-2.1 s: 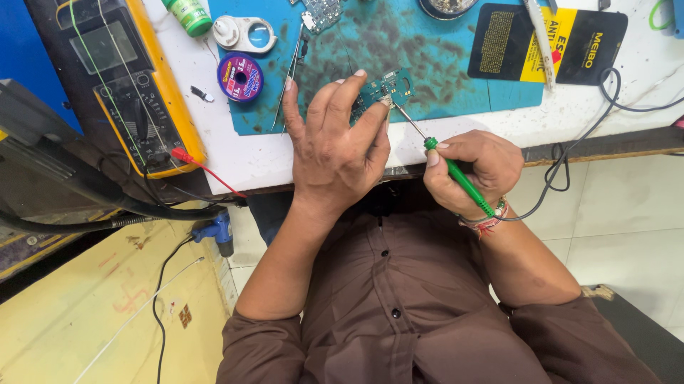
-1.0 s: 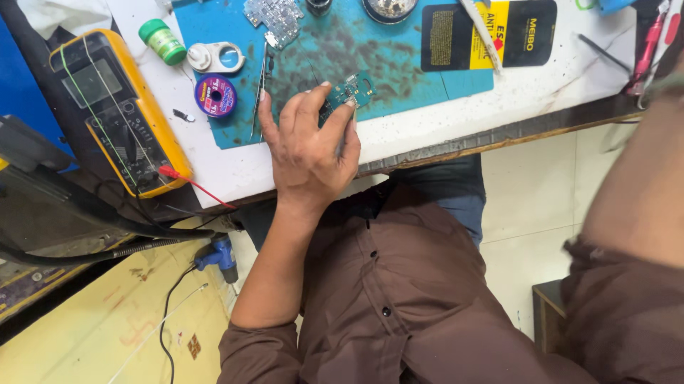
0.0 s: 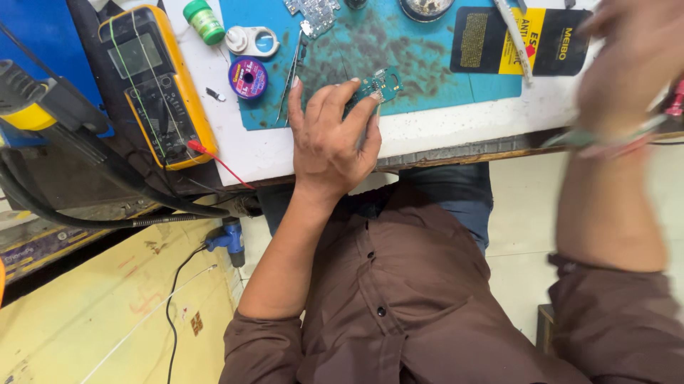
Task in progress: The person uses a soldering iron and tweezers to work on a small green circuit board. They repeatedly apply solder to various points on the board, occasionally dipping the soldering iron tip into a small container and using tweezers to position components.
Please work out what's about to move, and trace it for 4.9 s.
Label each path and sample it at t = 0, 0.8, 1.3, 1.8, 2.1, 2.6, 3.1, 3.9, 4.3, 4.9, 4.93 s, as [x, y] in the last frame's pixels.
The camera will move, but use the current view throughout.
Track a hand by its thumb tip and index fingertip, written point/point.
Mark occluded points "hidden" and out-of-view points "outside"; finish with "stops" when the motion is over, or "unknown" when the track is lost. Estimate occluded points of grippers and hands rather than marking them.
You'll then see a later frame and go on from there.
curved metal tweezers: [293, 73] [285, 80] [453, 123] [500, 87] [526, 86] [474, 98] [478, 100] [476, 114] [465, 124] stops
round metal tin: [425, 5] [425, 5] [425, 5] [425, 5] [443, 15] [426, 87] [428, 85] [430, 73] [433, 73] stops
left hand: [374, 119]/[372, 97] [272, 119]/[267, 117] [401, 158]/[383, 156] [447, 36]/[405, 0] [452, 45]/[418, 6] [431, 116]/[402, 69] [430, 114]/[405, 65] [425, 102]/[415, 50] [416, 102]/[425, 53] [415, 101]/[433, 56] [414, 101]/[433, 56]

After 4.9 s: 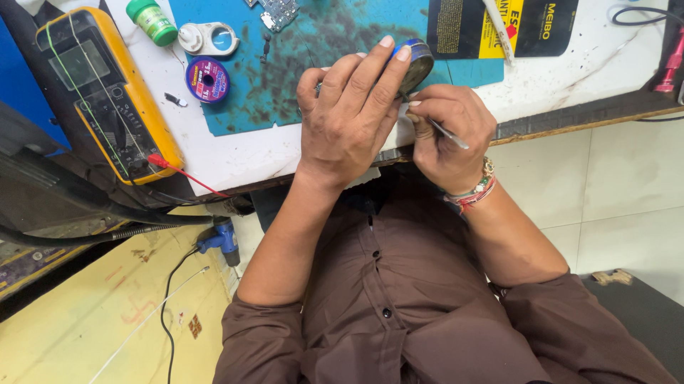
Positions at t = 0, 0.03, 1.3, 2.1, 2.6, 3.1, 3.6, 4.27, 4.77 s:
curved metal tweezers: [438, 126] [440, 125] [498, 97] [401, 123] [392, 128] [394, 133] [400, 130] [375, 106] [305, 98]
round metal tin: [410, 67] [411, 67] [400, 14] [377, 6] stops
left hand: [391, 98]/[403, 51] [391, 98]/[403, 51] [408, 38]/outside [347, 121]/[338, 101] [346, 120]/[338, 101] [347, 120]/[339, 100] [346, 119]/[339, 99] [358, 113]/[360, 95] [334, 95]/[324, 88]
right hand: [408, 102]/[421, 105] [409, 103]/[422, 104] [481, 97]/[492, 83] [383, 117]/[390, 107] [380, 122]/[383, 112] [380, 124]/[382, 117] [384, 124]/[391, 115] [432, 141]/[454, 100] unknown

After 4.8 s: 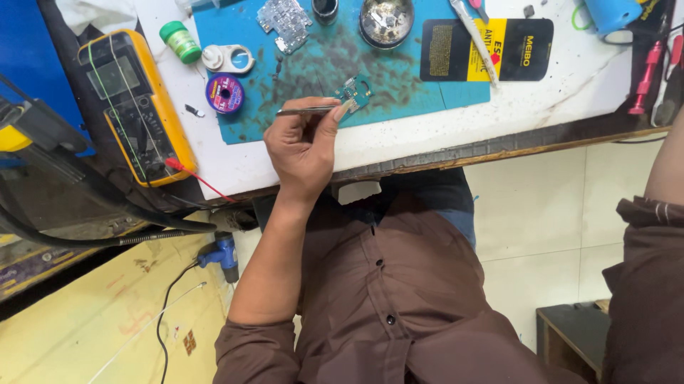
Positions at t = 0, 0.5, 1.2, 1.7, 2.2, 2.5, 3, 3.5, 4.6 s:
green soldering iron: hidden hidden [417, 152] [413, 150] [412, 149] [411, 151] [412, 152] [412, 152] [432, 154]
curved metal tweezers: [313, 110] [317, 85] [331, 87] [325, 87] [330, 92] [331, 94] [331, 93] [331, 94] [316, 90]
left hand: [339, 107]/[330, 102] [341, 91]/[330, 86] [348, 91]/[338, 89] [346, 95]/[335, 93] [344, 93]/[335, 92] [345, 93]/[337, 92] [345, 93]/[337, 93] [346, 93]/[338, 92] [341, 92]/[332, 89]

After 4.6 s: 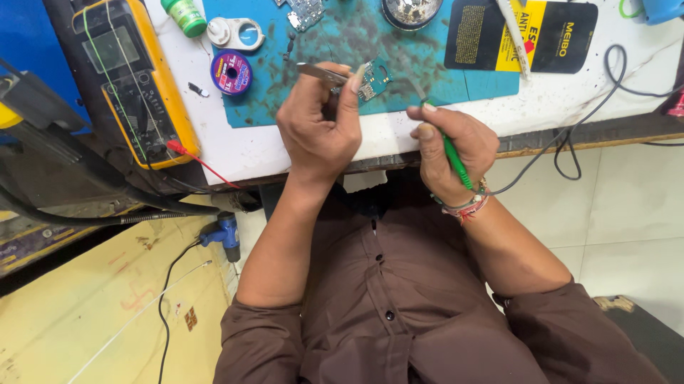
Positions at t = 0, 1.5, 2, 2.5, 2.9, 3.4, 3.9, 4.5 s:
green soldering iron: [449, 149] [467, 35] [453, 112] [430, 147] [426, 148] stops
curved metal tweezers: [327, 74] [334, 97] [332, 92] stops
left hand: [354, 76]/[344, 73] [356, 92]/[344, 80] [360, 91]/[348, 87] [359, 88]/[349, 84] stops
right hand: [421, 122]/[425, 109] [445, 6]/[452, 6] [435, 90]/[449, 86] [415, 131]/[427, 129] [412, 133]/[423, 129] stops

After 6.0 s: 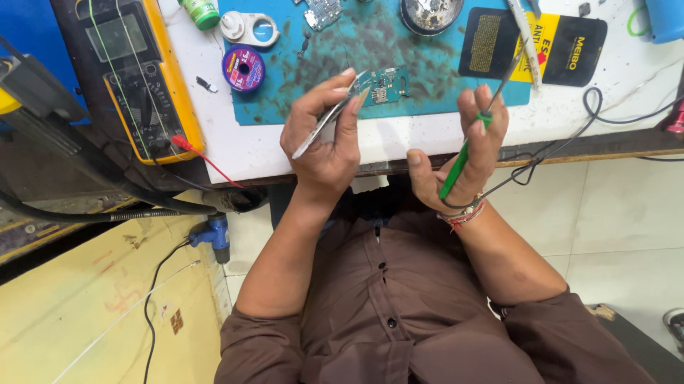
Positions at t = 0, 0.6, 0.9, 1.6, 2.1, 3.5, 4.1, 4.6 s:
green soldering iron: [479, 128] [444, 127] [446, 123] [438, 121] [470, 127] [427, 104] [469, 101] [506, 95]
curved metal tweezers: [326, 119] [322, 109] [322, 110] outside hidden [297, 34] stops
small dark cylindrical container: hidden hidden hidden outside hidden [374, 48] [370, 40] [359, 30]
left hand: [359, 97]/[341, 87] [351, 96]/[336, 84] [351, 96]/[339, 82] [299, 17]/outside unknown
right hand: [416, 145]/[483, 122] [405, 143]/[433, 121] [408, 140]/[437, 117] [404, 138]/[425, 114] [454, 140]/[476, 116] [406, 91]/[416, 75] [465, 92]/[467, 76] [536, 96]/[514, 87]

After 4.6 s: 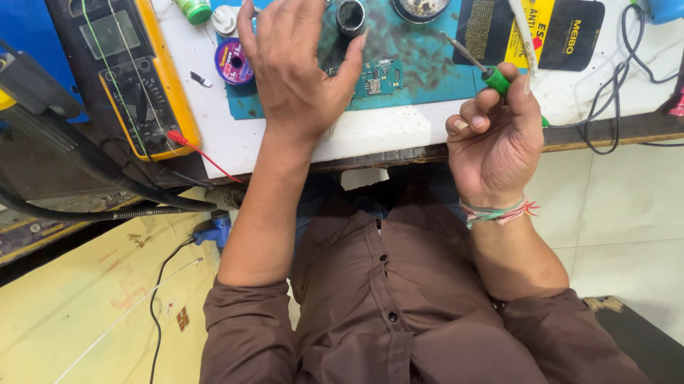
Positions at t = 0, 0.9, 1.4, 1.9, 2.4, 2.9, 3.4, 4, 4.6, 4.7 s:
green soldering iron: [500, 83] [435, 148] [434, 147] [434, 148] [432, 147] [433, 147] [448, 140] [431, 110] [410, 86] [410, 86]
small dark cylindrical container: [351, 17] [351, 17] [351, 17] [351, 17] [351, 17] [351, 17] [351, 17] [361, 38] stops
left hand: [352, 46]/outside [355, 112]/[369, 93] [357, 115]/[369, 95] [357, 116]/[369, 95] [357, 116]/[369, 95] [358, 115]/[370, 94] [354, 84]/[342, 54] [352, 56]/[351, 15] stops
right hand: [530, 83]/[508, 75] [423, 136]/[432, 130] [419, 136]/[429, 131] [420, 136]/[429, 130] [418, 137]/[426, 130] [419, 136]/[426, 128] [437, 134]/[452, 124] [418, 101]/[429, 91] [393, 76]/[404, 66] [394, 74]/[405, 66]

